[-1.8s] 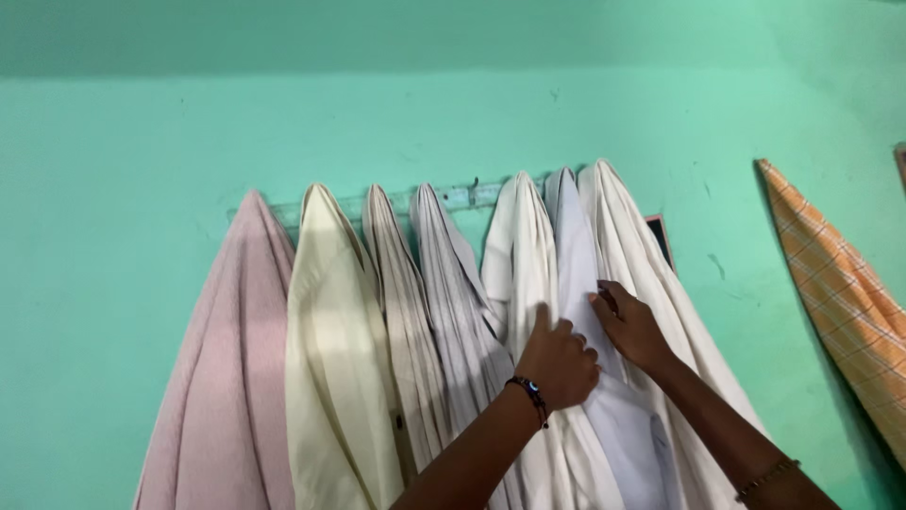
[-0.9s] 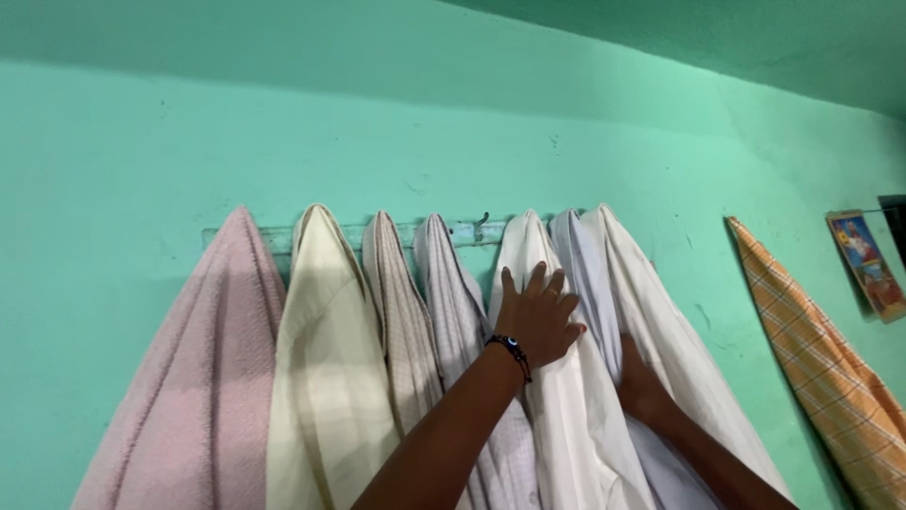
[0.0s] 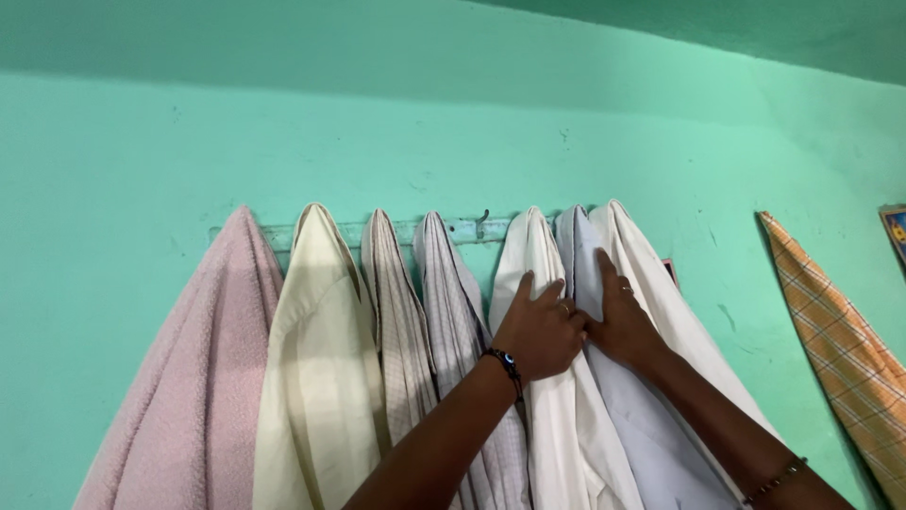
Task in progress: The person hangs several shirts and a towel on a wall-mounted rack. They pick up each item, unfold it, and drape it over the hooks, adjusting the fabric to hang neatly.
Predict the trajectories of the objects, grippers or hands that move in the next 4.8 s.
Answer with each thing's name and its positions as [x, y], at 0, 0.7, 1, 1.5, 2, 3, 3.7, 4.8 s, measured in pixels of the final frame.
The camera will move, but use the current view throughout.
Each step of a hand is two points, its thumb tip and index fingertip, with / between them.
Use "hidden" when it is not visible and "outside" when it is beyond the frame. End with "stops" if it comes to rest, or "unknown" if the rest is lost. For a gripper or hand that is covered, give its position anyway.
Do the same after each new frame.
pale blue patterned shirt: [637, 411] [637, 396] [637, 393] [640, 408] [692, 385] [789, 384] [580, 405] [544, 403]
left hand: [583, 334]/[577, 318] [573, 313]/[570, 294] [570, 316]/[569, 306] [542, 272]/[537, 245] [493, 294]/[495, 284] [598, 179]/[602, 209] [575, 216]/[579, 219] [506, 236]/[510, 258]
right hand: [578, 322]/[604, 247] [588, 307]/[586, 246] [588, 297]/[584, 248] [575, 311]/[585, 261] [638, 271]/[628, 215] [639, 273]/[622, 211] [596, 208]/[569, 230] [562, 258]/[557, 273]

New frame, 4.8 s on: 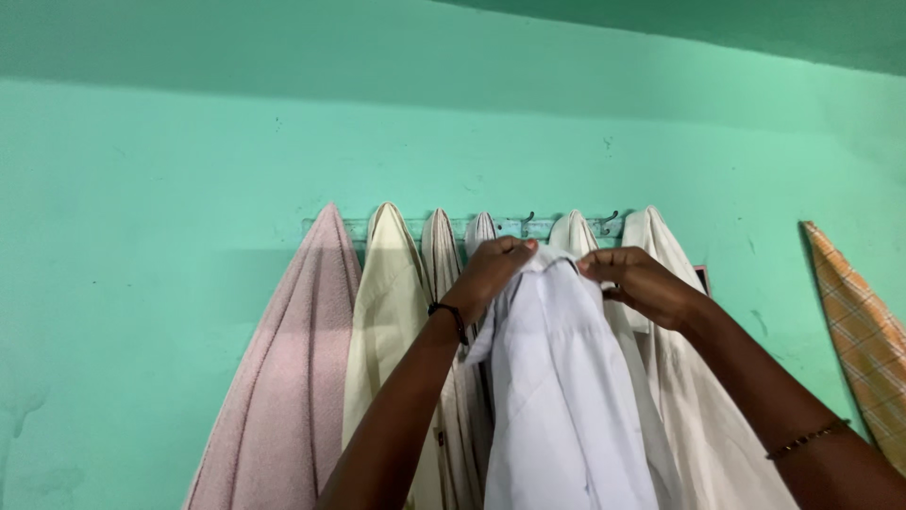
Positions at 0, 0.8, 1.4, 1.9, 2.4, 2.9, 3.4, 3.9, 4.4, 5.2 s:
pale blue patterned shirt: [563, 404] [575, 353] [589, 324] [597, 319] [604, 333] [598, 345] [603, 373] [609, 399] [601, 421] [632, 434]
left hand: [531, 243]/[534, 264] [535, 200]/[524, 210] [532, 190]/[529, 191] [543, 187]/[538, 187] [549, 202]/[536, 199] [557, 237]/[543, 240] [599, 306]/[525, 244] [525, 359]/[520, 301] [579, 364]/[555, 338] [662, 440]/[592, 432]
right hand: [585, 266]/[580, 280] [576, 210]/[567, 218] [577, 198]/[568, 201] [580, 191]/[573, 194] [568, 203]/[567, 204] [569, 239]/[568, 232] [572, 261]/[574, 261] [616, 342]/[642, 333] [586, 395]/[582, 357] [632, 468]/[622, 453]

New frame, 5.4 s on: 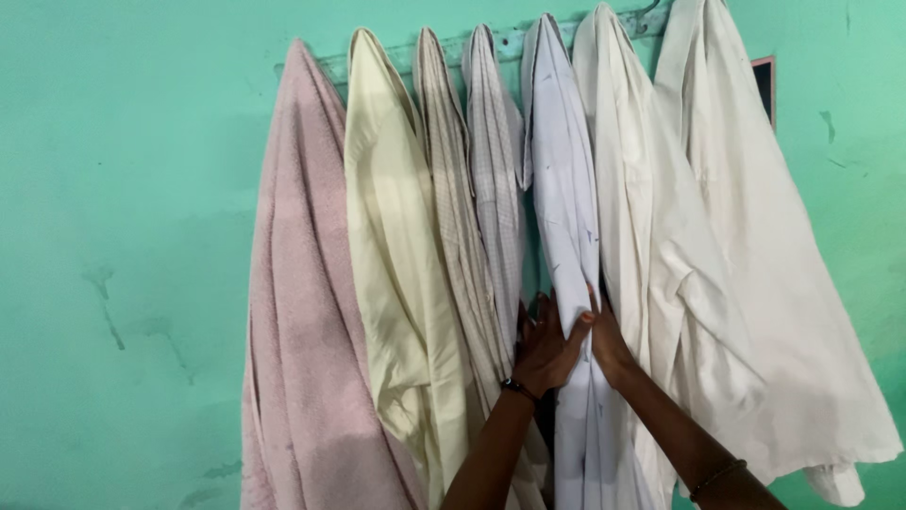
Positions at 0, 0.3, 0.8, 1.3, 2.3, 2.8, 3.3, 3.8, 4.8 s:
pale blue patterned shirt: [578, 276] [578, 281] [536, 313] [548, 319] [569, 303] [536, 335] [542, 332] [555, 310] [527, 156]
left hand: [592, 317]/[549, 289] [580, 357]/[552, 313] [513, 477]/[506, 383] [491, 495]/[498, 414] [493, 509]/[504, 449] outside outside outside/[499, 498] [454, 328]/[457, 275]
right hand: [588, 291]/[581, 301] [602, 309]/[602, 307] [540, 359]/[559, 356] [566, 373]/[584, 376] [608, 352]/[618, 347] [573, 376]/[586, 374] [591, 378]/[616, 378] [536, 444]/[557, 369] [519, 388]/[527, 325]

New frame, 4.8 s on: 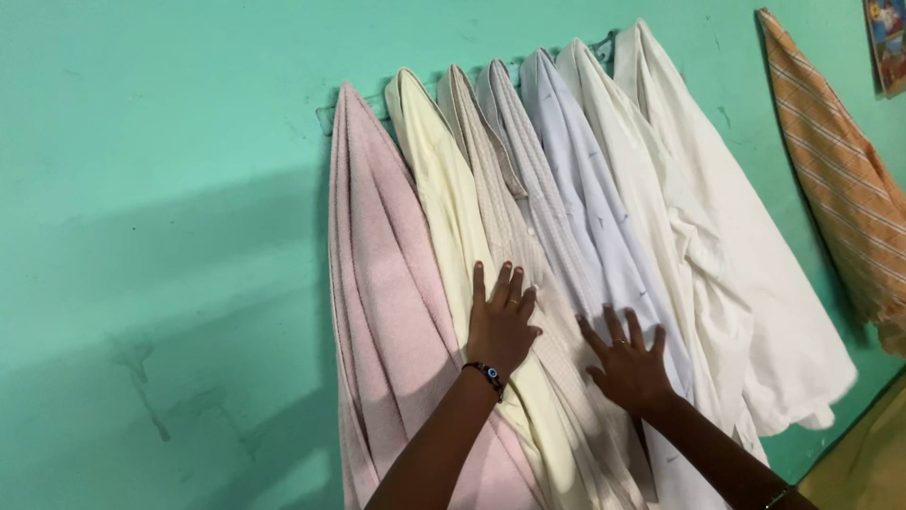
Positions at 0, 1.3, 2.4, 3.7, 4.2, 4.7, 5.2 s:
white collared shirt: [679, 255] [679, 255] [679, 255] [607, 83] [627, 88] [664, 103] [651, 157]
left hand: [543, 330]/[530, 286] [521, 221]/[516, 200] [561, 127]/[555, 107] [538, 106]/[531, 98] [587, 40]/[569, 70] outside [638, 17]/[641, 41]
right hand: [590, 372]/[584, 318] [527, 267]/[526, 232] [580, 132]/[599, 80] [557, 97]/[581, 81] [657, 35]/[645, 57] [625, 100]/[660, 66] [662, 47]/[639, 45]

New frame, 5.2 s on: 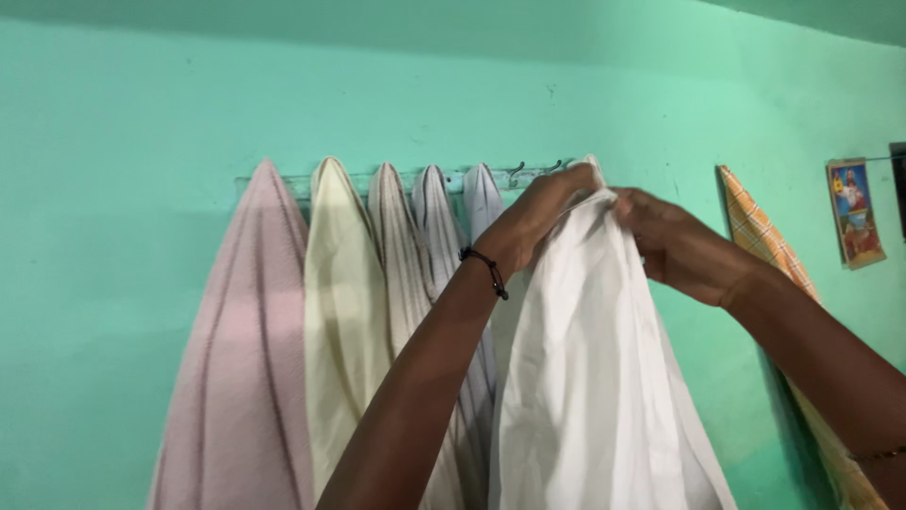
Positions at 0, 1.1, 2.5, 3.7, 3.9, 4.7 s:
white collared shirt: [595, 375] [575, 387] [625, 375] [652, 349] [668, 337] [614, 338]
left hand: [591, 174]/[600, 198] [531, 208]/[501, 210] [577, 181]/[574, 217] [631, 218]/[620, 190] [643, 243]/[630, 242] [587, 217]/[587, 218]
right hand: [622, 204]/[599, 203] [673, 339]/[663, 329] [667, 277]/[674, 281] [648, 210]/[635, 220] [665, 197]/[650, 209] [593, 255]/[601, 238]

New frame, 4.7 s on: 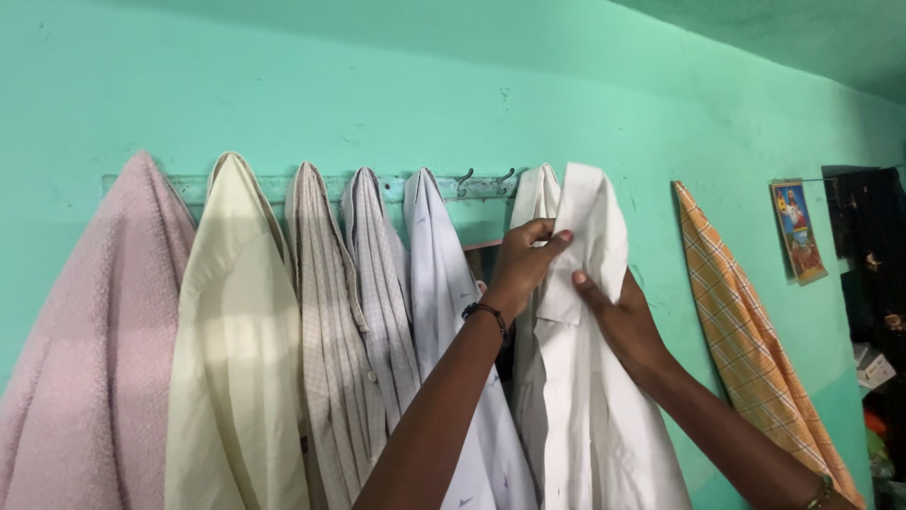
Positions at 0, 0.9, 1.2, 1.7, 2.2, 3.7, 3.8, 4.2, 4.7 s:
white collared shirt: [602, 390] [574, 340] [552, 333] [546, 328] [546, 329] [542, 374] [550, 379] [549, 386] [536, 393]
left hand: [572, 231]/[571, 233] [487, 216]/[484, 196] [497, 203]/[500, 169] [500, 178]/[504, 133] [501, 164]/[500, 155] [505, 246]/[494, 229] [517, 260]/[490, 251] [516, 314]/[500, 298] [496, 345]/[496, 324]
right hand: [578, 278]/[587, 258] [531, 190]/[558, 179] [516, 194]/[551, 152] [509, 202]/[517, 142] [507, 212]/[517, 150] [506, 260]/[513, 236] [508, 276]/[519, 255] [543, 327]/[557, 296] [556, 357]/[551, 352]

